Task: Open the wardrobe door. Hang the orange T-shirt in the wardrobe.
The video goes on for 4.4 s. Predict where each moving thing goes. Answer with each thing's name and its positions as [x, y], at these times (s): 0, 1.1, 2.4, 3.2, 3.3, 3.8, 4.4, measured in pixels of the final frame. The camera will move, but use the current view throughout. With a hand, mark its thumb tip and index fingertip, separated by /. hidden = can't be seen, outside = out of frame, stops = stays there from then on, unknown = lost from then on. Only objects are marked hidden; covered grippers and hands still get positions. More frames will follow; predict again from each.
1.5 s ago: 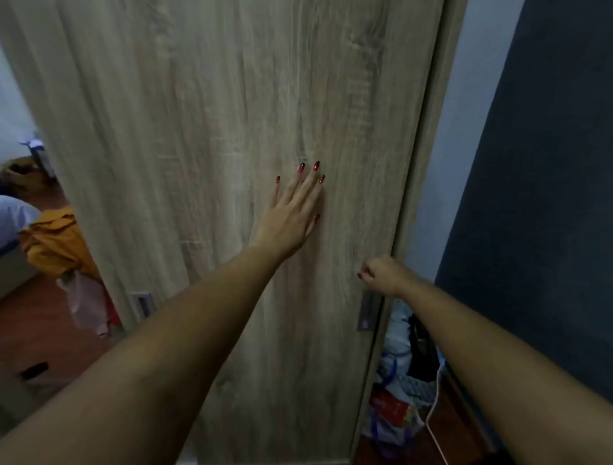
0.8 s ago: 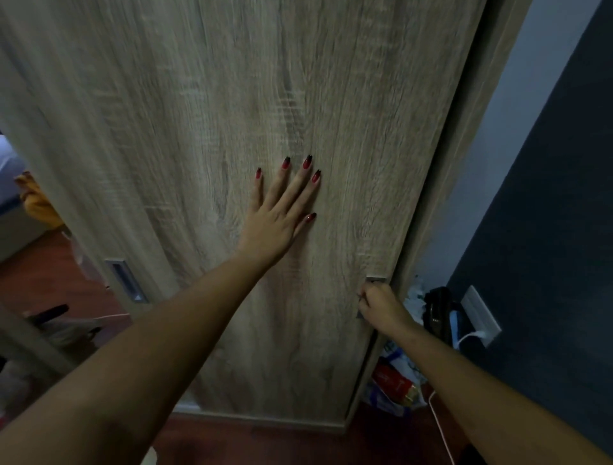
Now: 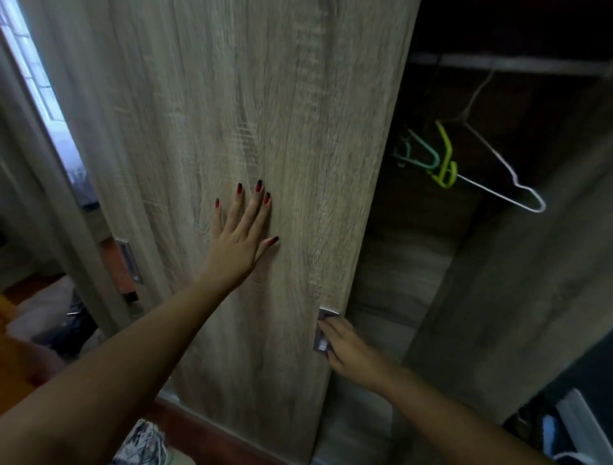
wooden sliding wardrobe door: [239, 206] [133, 199] [87, 108] stops
orange T-shirt: [13, 360] [13, 360] [13, 360] outside outside outside outside
left hand: [271, 236]/[259, 197] [172, 206]/[149, 176] outside outside outside outside outside
right hand: [327, 349]/[318, 318] [252, 288]/[230, 258] [53, 293]/[45, 272] outside outside outside outside

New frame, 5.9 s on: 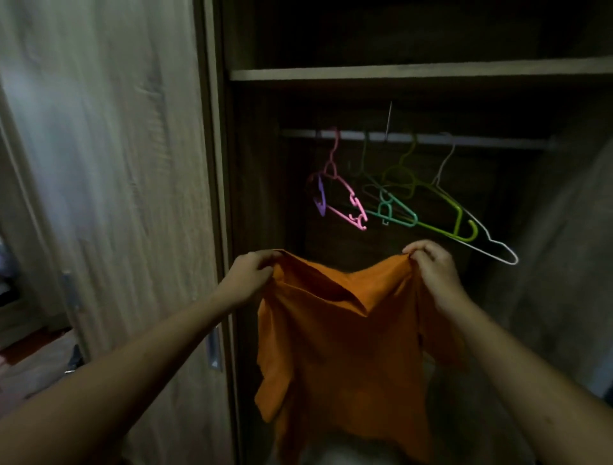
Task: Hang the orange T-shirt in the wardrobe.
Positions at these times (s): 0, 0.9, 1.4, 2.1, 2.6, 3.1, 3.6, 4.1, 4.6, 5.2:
orange T-shirt: [347, 350] [247, 318] [268, 320] [296, 327] [307, 358] [331, 353] [324, 355] [333, 360] [319, 342] [325, 276]
purple plastic hanger: [320, 192] [320, 176] [325, 248] [308, 248] [332, 279] [336, 252] [350, 255] [336, 266] [311, 251] [293, 171]
left hand: [272, 265]/[285, 255] [242, 228]/[257, 229] [253, 230]/[265, 223] [255, 234]/[282, 227] [261, 253]/[279, 257] [270, 263]/[275, 270] [266, 257]/[273, 260] [279, 270]/[287, 270] [253, 258]/[262, 260] [295, 242]/[301, 226]
right hand: [413, 254]/[402, 252] [326, 188]/[325, 180] [345, 254]/[342, 262] [335, 266]/[328, 268] [339, 290]/[340, 298] [347, 257]/[345, 267] [364, 256]/[360, 267] [349, 269]/[343, 265] [370, 274]/[360, 275] [310, 195]/[306, 194]

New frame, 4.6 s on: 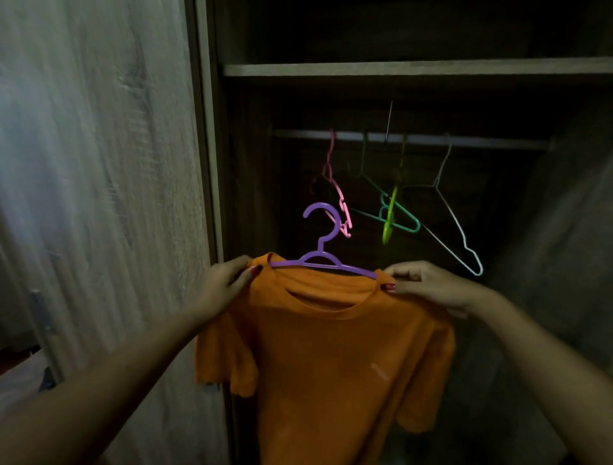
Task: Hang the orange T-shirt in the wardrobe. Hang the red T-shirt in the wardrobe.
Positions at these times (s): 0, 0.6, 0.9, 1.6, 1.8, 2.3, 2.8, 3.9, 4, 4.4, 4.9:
orange T-shirt: [330, 360] [325, 273] [277, 250] [302, 222] stops
red polo T-shirt: outside outside outside outside outside outside outside outside outside [169, 428] [316, 359]
purple plastic hanger: [321, 262] [303, 179] [299, 138] hidden hidden hidden hidden hidden hidden hidden hidden
left hand: [253, 270]/[263, 271] [301, 251]/[305, 234] [281, 221]/[294, 220] [244, 249]/[254, 244] [153, 272]/[171, 262] outside outside outside outside [109, 331]/[102, 318] [227, 309]/[233, 312]
right hand: [384, 284]/[373, 286] [317, 202]/[313, 200] [290, 169]/[288, 164] [253, 222]/[252, 196] [198, 240]/[191, 217] outside outside outside outside [204, 299]/[195, 300] [335, 262]/[341, 271]

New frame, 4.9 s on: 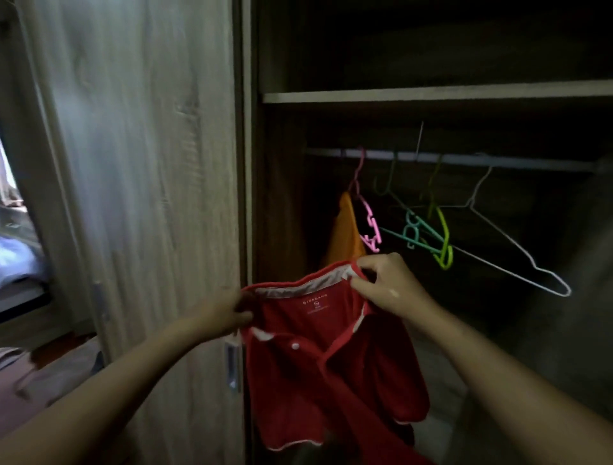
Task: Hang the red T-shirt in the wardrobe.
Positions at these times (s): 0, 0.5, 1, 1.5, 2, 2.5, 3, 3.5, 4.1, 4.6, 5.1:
red polo T-shirt: [330, 369] [286, 348] [264, 344] [280, 343] [308, 366] [318, 392] [322, 396] [335, 385] [340, 379] [353, 334] [335, 296]
pink plastic hanger: [364, 213] [364, 213] [359, 210] [369, 203] [370, 276] [393, 231] [352, 309] [376, 322] [348, 300] [374, 271] [365, 213]
mint green plastic hanger: [410, 225] [410, 225] [410, 225] [410, 225] [410, 225] [410, 225] [410, 225] [410, 225] [410, 225] [344, 216] [321, 210]
left hand: [251, 311]/[256, 315] [284, 256]/[293, 258] [265, 251]/[269, 260] [281, 255]/[287, 254] [304, 254]/[322, 257] [321, 260]/[336, 264] [278, 257]/[285, 259] [272, 276]/[282, 275] [283, 265]/[296, 262] [326, 225]/[326, 215] [319, 214]/[326, 204]
right hand: [353, 275]/[359, 284] [375, 216]/[374, 211] [347, 225]/[347, 216] [367, 241]/[376, 227] [384, 270]/[378, 275] [409, 276]/[395, 273] [389, 338]/[383, 342] [402, 338]/[399, 343] [342, 298]/[339, 295] [352, 275]/[346, 268] [339, 220]/[331, 209]

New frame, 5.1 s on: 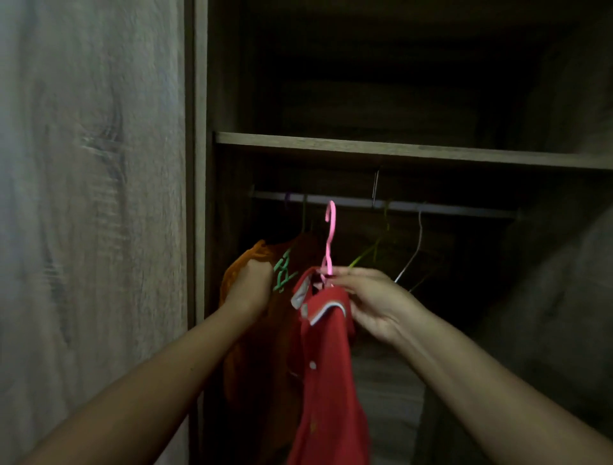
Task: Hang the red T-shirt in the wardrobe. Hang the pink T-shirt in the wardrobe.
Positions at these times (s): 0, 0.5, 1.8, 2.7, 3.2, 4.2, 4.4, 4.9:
red polo T-shirt: [329, 383] [286, 332] hidden hidden hidden outside stops
pink polo T-shirt: hidden hidden outside outside outside [399, 442] [402, 447] outside
pink plastic hanger: [328, 264] [336, 213] hidden hidden hidden [344, 236] stops
mint green plastic hanger: [285, 267] [273, 257] hidden hidden hidden [380, 357] stops
left hand: [284, 272]/[290, 259] [261, 287]/[257, 291] unknown
right hand: [325, 286]/[315, 273] [317, 230]/[317, 217] outside outside outside [396, 312]/[420, 334] [425, 304]/[434, 317] [409, 391]/[401, 397]

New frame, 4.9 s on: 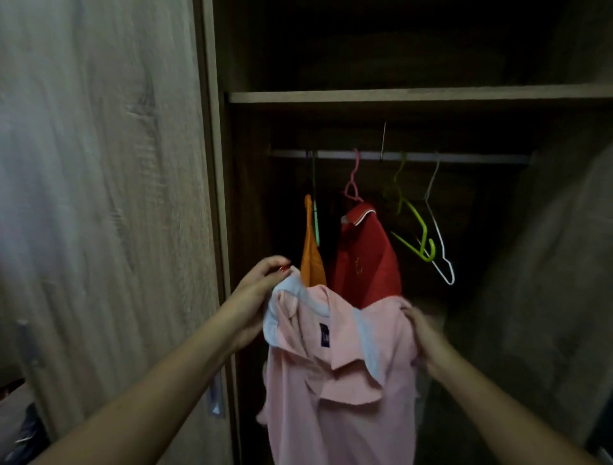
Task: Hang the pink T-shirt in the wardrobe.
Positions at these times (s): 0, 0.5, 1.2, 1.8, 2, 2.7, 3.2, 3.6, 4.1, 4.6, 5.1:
pink polo T-shirt: [340, 379] [302, 389] [332, 403] [258, 379] [216, 359] [224, 349] [263, 377] [287, 406] [313, 424] [302, 423] [340, 440]
mint green plastic hanger: [316, 219] [316, 219] [316, 219] [316, 219] [250, 191] [284, 171] [320, 255] [376, 307] [422, 354] [351, 357] [373, 373]
left hand: [296, 274]/[299, 267] [312, 270]/[319, 255] [261, 317]/[252, 311] [239, 293]/[224, 297] [226, 272]/[221, 280] [220, 275]/[236, 254] [257, 286]/[271, 267] [282, 298]/[297, 279] [284, 290]/[290, 275] [234, 298]/[236, 292] [299, 328]/[301, 310]
right hand: [400, 316]/[391, 319] [333, 361]/[329, 359] [370, 333]/[366, 324] [300, 255]/[293, 257] [268, 219]/[266, 209] [302, 203]/[296, 204] [332, 291]/[335, 295] [361, 321]/[360, 321] [353, 297]/[348, 330] [352, 361]/[378, 382] [345, 340]/[351, 345]

